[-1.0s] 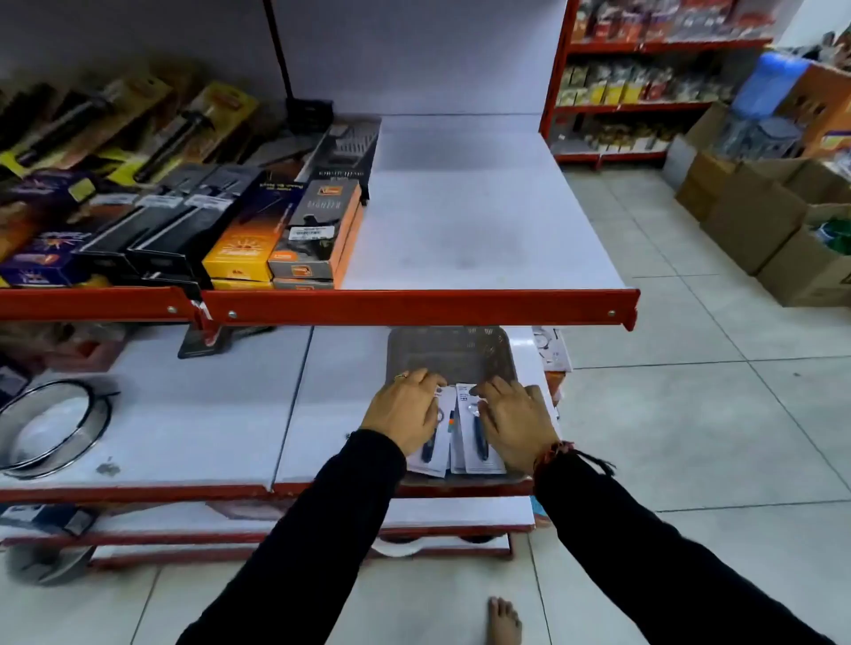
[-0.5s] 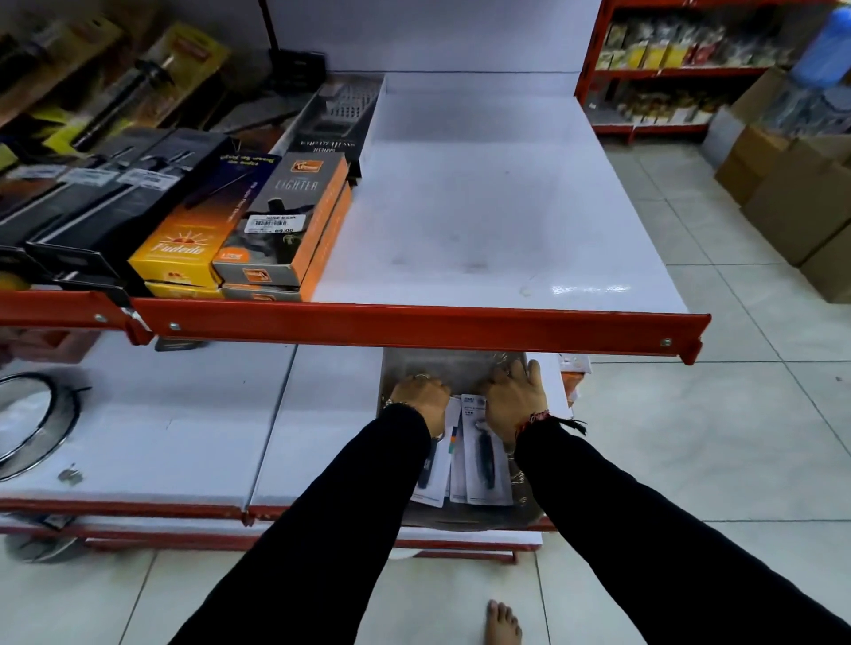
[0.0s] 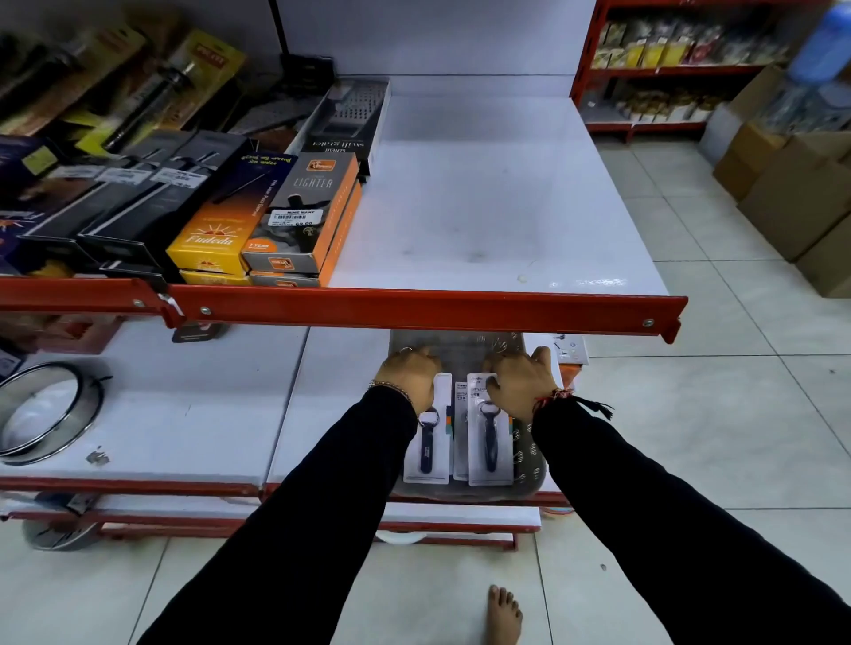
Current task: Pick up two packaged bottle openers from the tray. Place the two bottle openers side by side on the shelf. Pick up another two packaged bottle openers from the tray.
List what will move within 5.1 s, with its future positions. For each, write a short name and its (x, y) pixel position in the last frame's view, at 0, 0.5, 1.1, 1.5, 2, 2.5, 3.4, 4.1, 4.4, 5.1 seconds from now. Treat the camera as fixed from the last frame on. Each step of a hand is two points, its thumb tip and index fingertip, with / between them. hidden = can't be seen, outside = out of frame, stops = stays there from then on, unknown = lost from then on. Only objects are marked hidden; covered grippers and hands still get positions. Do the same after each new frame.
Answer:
packaged black bottle opener with flat handle: (428, 430) (407, 424) (379, 268) (375, 179) (387, 234) (387, 253) stops
packaged black bottle opener with rounded handle: (489, 430) (494, 437) (538, 275) (477, 174) (461, 233) (458, 250) stops
packaged white bottle opener: hidden (428, 440) (428, 440) (428, 440) (428, 440) (428, 440) (428, 440) (432, 436) (431, 430) (436, 488)
packaged white bottle opener: (461, 442) (461, 442) (461, 442) (461, 442) (461, 442) (461, 442) (461, 442) (476, 435) (476, 430) (540, 484)
left hand: (420, 381)/(432, 369) (383, 367)/(403, 353) (338, 87)/(376, 65) (342, 67)/(377, 52) (375, 165)/(398, 152) (391, 193)/(405, 170) (423, 401)/(431, 392) (425, 394)/(430, 374) (423, 391)/(434, 379) (432, 406)/(456, 363)
right hand: (495, 378)/(488, 371) (509, 384)/(491, 351) (595, 108)/(558, 76) (501, 105)/(485, 75) (471, 177)/(458, 174) (460, 174)/(459, 161) (493, 415)/(485, 408) (475, 388)/(481, 376) (481, 380)/(478, 380) (567, 401)/(549, 378)

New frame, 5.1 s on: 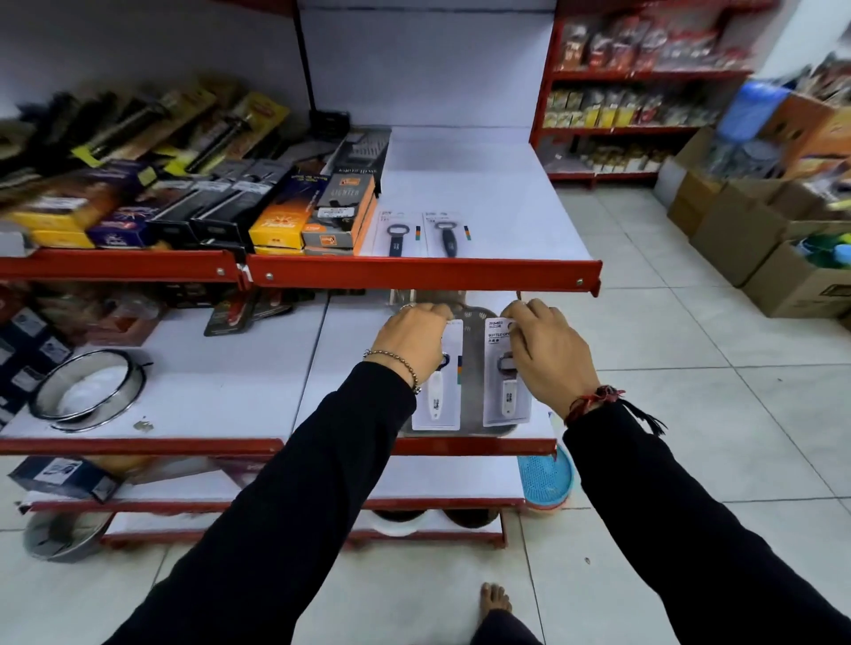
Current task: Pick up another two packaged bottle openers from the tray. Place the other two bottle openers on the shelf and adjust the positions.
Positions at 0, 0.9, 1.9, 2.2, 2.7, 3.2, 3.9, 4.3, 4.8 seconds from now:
packaged white bottle opener: (437, 378) (511, 193) (500, 233) stops
packaged white bottle opener: (507, 374) (563, 196) (551, 232) (551, 232) hidden hidden (557, 227) (551, 226) (547, 227)
left hand: (433, 335)/(448, 309) (499, 154)/(505, 142) (471, 189)/(477, 184) (411, 234)/(407, 207) (401, 260)/(406, 227) (404, 257)/(405, 225) (500, 255)/(503, 220) (500, 258)/(495, 222) (496, 257)/(493, 223)
right hand: (522, 322)/(511, 312) (567, 149)/(548, 147) (530, 174)/(525, 173) (464, 219)/(453, 203) (441, 251)/(434, 224) (439, 253)/(433, 227) (552, 251)/(537, 222) (534, 249)/(526, 221) (534, 251)/(522, 221)

